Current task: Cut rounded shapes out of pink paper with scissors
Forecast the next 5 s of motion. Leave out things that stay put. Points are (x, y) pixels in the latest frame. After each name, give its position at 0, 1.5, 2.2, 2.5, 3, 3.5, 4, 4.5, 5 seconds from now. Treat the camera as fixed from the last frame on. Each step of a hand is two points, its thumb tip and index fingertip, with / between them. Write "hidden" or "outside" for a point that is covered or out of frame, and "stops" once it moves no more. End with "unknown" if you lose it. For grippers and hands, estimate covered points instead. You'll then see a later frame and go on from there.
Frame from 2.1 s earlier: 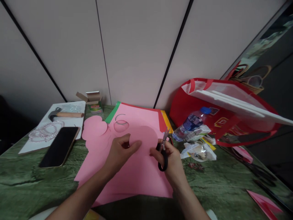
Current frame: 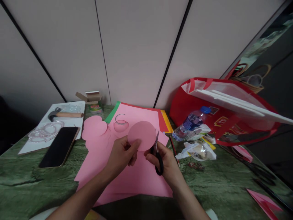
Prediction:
black-handled scissors: (157, 153) (158, 153) (158, 151) (162, 150) (170, 149) (155, 153) stops
pink paper circle: (142, 136) (142, 136) (142, 136) (144, 139) (145, 141) (138, 137) (140, 140) stops
left hand: (141, 142)/(135, 153) (141, 142)/(134, 153) (139, 141)/(132, 153) (141, 142)/(132, 153) (142, 144)/(135, 153) (137, 137)/(135, 148) (137, 139)/(133, 151) stops
right hand: (145, 154)/(148, 152) (145, 155)/(150, 154) (146, 151)/(150, 152) (149, 150)/(152, 148) (163, 141)/(162, 139) (143, 154)/(147, 154) (142, 158)/(146, 155) (142, 159)/(147, 157) (142, 161)/(147, 157)

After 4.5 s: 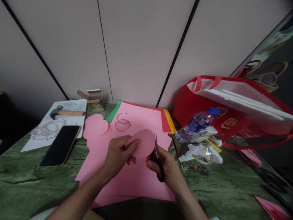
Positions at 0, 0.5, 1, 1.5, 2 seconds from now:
black-handled scissors: (157, 158) (157, 159) (159, 154) (163, 149) (148, 158)
pink paper circle: (141, 143) (141, 143) (109, 120) (98, 127) (98, 127)
left hand: (139, 141)/(136, 153) (138, 141)/(135, 153) (108, 123)/(112, 128) (116, 132)/(115, 133) (131, 136)/(129, 137)
right hand: (144, 163)/(150, 160) (144, 165)/(149, 160) (147, 154)/(150, 151) (155, 144)/(156, 144) (143, 159)/(144, 152)

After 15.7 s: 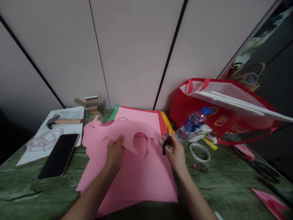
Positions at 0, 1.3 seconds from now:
pink paper sheet with round cutout: (126, 133) (136, 137)
left hand: (123, 135)/(124, 132) (136, 146)/(139, 139)

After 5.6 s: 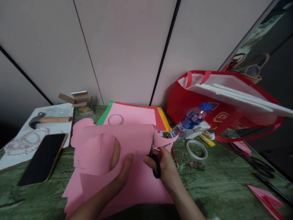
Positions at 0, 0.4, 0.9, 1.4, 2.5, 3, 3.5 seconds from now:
left hand: (126, 154)/(111, 141) (125, 152)/(114, 144) (125, 153)/(117, 142) (127, 153)/(121, 143) (127, 154)/(128, 145) unknown
right hand: (142, 159)/(147, 146) (141, 159)/(148, 150) (143, 156)/(149, 147) (143, 158)/(146, 144) (143, 157)/(149, 160) (142, 158)/(151, 161) (138, 159)/(143, 163)

